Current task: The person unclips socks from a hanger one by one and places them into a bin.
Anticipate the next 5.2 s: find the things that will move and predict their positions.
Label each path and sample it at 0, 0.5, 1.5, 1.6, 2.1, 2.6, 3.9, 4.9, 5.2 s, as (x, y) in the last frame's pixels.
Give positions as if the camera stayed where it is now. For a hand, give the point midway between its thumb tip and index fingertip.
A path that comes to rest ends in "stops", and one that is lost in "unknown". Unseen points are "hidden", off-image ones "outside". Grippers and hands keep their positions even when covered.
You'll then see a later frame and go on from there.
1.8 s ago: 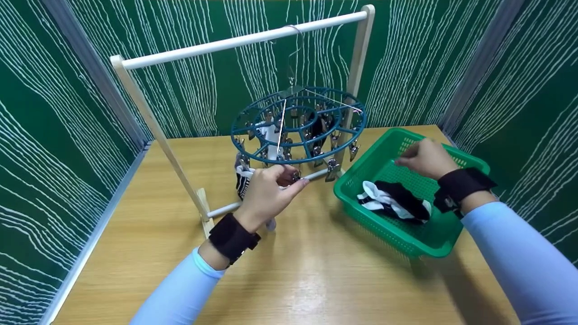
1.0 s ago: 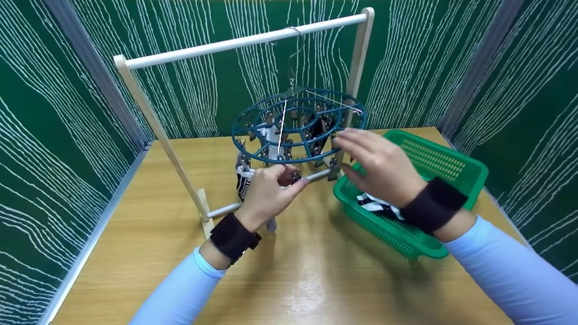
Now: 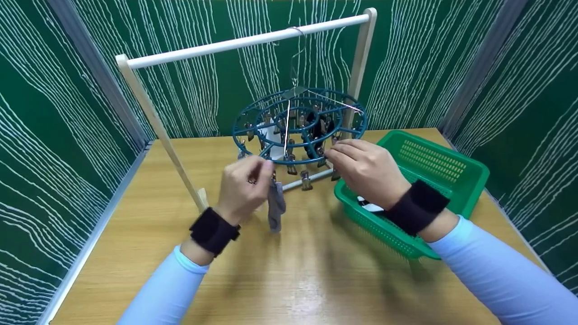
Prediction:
gray sock: (276, 207) (276, 207) (276, 207) (276, 207) (276, 207) (276, 207) (276, 207) (312, 204) (312, 204)
left hand: (283, 168) (271, 152) (292, 158) (294, 158) (297, 162) (312, 180) (319, 175) stops
right hand: (340, 154) (346, 154) (349, 149) (347, 150) (347, 148) (347, 148) (358, 162) (323, 202) (319, 203)

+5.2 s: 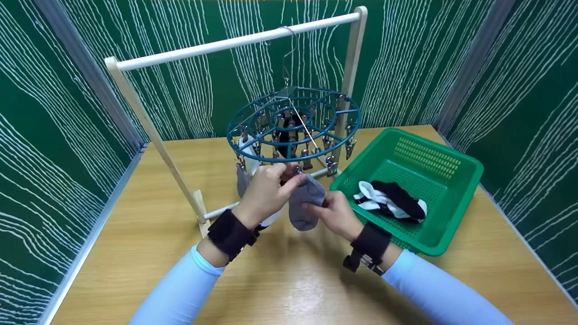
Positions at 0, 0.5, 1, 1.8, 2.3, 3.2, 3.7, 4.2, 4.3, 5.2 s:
gray sock: (305, 203) (306, 211) (306, 217) (330, 219) (364, 191) (408, 169) (388, 183) (379, 190) (379, 189) (386, 201)
right hand: (315, 202) (316, 205) (317, 216) (339, 207) (373, 177) (413, 157) (408, 185) (395, 202) (394, 198) (363, 143)

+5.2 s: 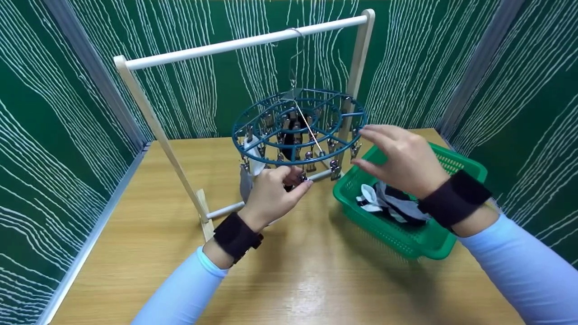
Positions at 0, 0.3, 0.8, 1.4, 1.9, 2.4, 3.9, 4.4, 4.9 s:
left hand: (317, 178) (319, 178) (319, 183) (294, 170) (275, 156) (280, 157) (298, 177) (315, 175) (321, 178)
right hand: (367, 146) (349, 152) (342, 153) (346, 151) (351, 147) (359, 143) (339, 151) stops

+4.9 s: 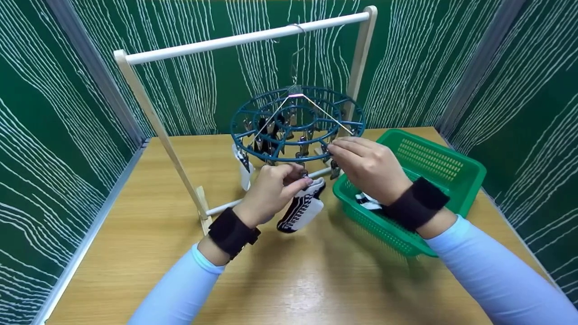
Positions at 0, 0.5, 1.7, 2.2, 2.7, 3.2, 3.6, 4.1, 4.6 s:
black-and-white patterned sock: (302, 208) (302, 208) (302, 207) (299, 208) (300, 211) (304, 215) (317, 209) (337, 192) (370, 169)
right hand: (341, 150) (349, 161) (322, 202) (320, 207) (320, 211) (324, 216) (337, 209) (359, 191) (390, 167)

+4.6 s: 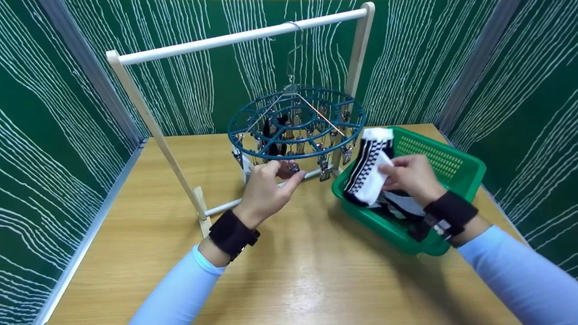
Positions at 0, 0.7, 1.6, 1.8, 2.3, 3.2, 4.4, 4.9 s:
black-and-white patterned sock: (369, 168) (391, 168) (390, 187) stops
left hand: (312, 170) (312, 171) (310, 172) (309, 171) (302, 175) (277, 157) (297, 167) (308, 174)
right hand: (389, 166) (411, 164) (412, 186) (411, 179) (401, 137) (336, 152) (328, 151) (342, 148)

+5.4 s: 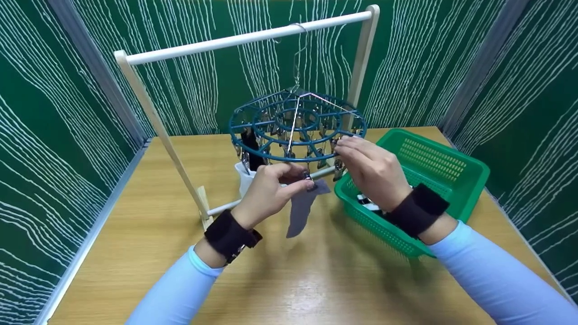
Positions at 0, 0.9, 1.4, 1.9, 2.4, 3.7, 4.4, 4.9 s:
gray sock: (303, 207) (303, 207) (304, 204) (304, 207) (304, 207) (346, 196) (399, 162) (406, 161)
right hand: (349, 152) (340, 194) (325, 199) (321, 204) (323, 205) (365, 184) (415, 152) (417, 162)

